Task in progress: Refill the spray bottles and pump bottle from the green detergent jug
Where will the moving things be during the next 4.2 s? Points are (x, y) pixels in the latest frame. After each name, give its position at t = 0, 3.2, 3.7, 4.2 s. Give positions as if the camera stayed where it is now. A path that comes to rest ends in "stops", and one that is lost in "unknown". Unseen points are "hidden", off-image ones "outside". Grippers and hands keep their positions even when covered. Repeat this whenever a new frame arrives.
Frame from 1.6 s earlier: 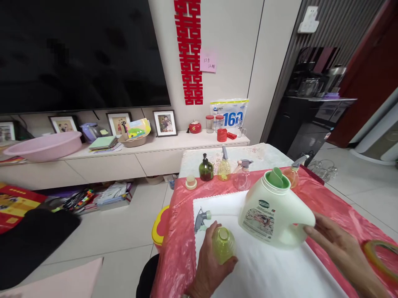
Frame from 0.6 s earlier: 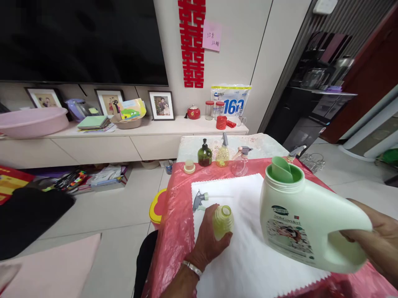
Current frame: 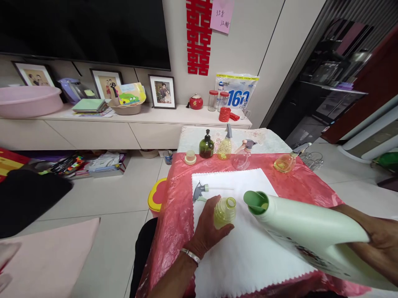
pale green detergent jug: (311, 235) hidden hidden (306, 218)

